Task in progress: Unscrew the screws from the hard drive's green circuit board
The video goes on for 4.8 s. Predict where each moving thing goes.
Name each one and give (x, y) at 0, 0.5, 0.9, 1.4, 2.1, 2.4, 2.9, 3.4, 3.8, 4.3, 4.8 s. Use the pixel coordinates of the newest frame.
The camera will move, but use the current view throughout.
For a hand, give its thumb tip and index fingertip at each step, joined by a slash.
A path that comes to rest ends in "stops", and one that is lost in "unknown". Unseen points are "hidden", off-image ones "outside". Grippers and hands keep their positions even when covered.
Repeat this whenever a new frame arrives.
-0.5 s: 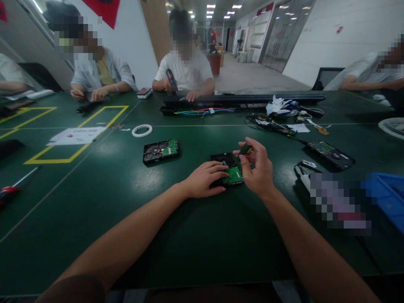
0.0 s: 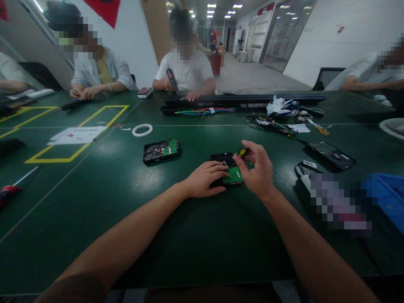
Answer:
left hand: (225, 190)/(230, 177) (225, 190)/(229, 177) (224, 190)/(230, 177) (224, 189)/(230, 177) (224, 184)/(225, 168) (224, 182)/(221, 161) (224, 179)/(216, 158) (223, 180)/(215, 157) (221, 180)/(216, 158) (223, 186)/(214, 163) (231, 193)/(215, 178)

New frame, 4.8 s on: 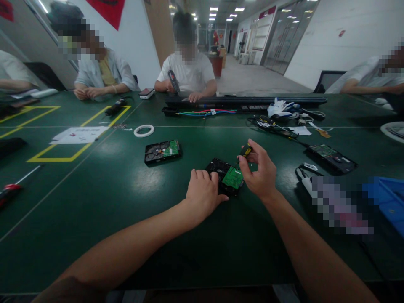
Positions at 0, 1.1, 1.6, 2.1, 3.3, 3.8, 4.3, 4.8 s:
left hand: (231, 195)/(216, 179) (227, 203)/(227, 178) (227, 202)/(227, 177) (227, 202)/(227, 177) (233, 200)/(234, 177) (227, 193)/(233, 177) stops

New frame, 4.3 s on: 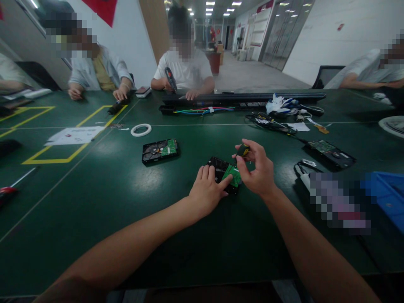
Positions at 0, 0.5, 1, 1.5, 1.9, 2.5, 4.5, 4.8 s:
black and yellow screwdriver: (242, 151) (243, 152) (242, 152) (242, 152) (241, 152) (250, 147) (278, 136) (293, 130)
right hand: (239, 160)/(242, 141) (238, 157)/(242, 142) (238, 158)/(240, 143) (238, 158)/(242, 141) (239, 157)/(242, 140) (245, 153)/(255, 136) (262, 147)/(298, 114) (279, 139)/(312, 109)

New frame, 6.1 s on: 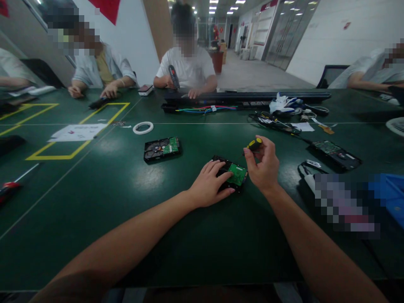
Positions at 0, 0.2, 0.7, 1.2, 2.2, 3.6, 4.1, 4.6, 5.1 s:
black and yellow screwdriver: (254, 146) (253, 146) (252, 147) (249, 148) (247, 143) stops
right hand: (247, 151)/(255, 136) (246, 150)/(255, 135) (244, 151)/(252, 136) (242, 152)/(251, 138) (239, 147)/(244, 131) (244, 148)/(247, 129) stops

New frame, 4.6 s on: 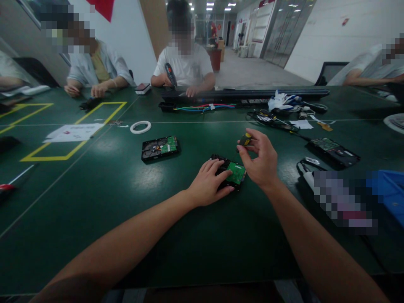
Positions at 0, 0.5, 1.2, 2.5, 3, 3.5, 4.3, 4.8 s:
black and yellow screwdriver: (244, 141) (245, 141) (251, 139) (262, 141) (262, 141) (261, 141) (259, 142) (257, 143)
right hand: (241, 148)/(246, 129) (242, 148)/(245, 130) (248, 147)/(254, 128) (257, 147)/(264, 131) (256, 146)/(263, 131) (255, 147)/(263, 131) (254, 147)/(261, 132) (251, 148)/(255, 134)

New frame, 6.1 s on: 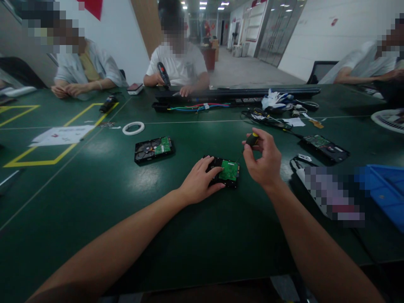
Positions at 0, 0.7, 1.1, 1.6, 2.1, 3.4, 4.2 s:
black and yellow screwdriver: (251, 141) (251, 141) (254, 140) (250, 139) (246, 142) (240, 144) (241, 146)
right hand: (247, 146)/(253, 127) (245, 148)/(252, 128) (247, 147)/(255, 127) (244, 146)/(253, 128) (240, 149)/(249, 130) (236, 151)/(243, 132) (238, 149)/(244, 136)

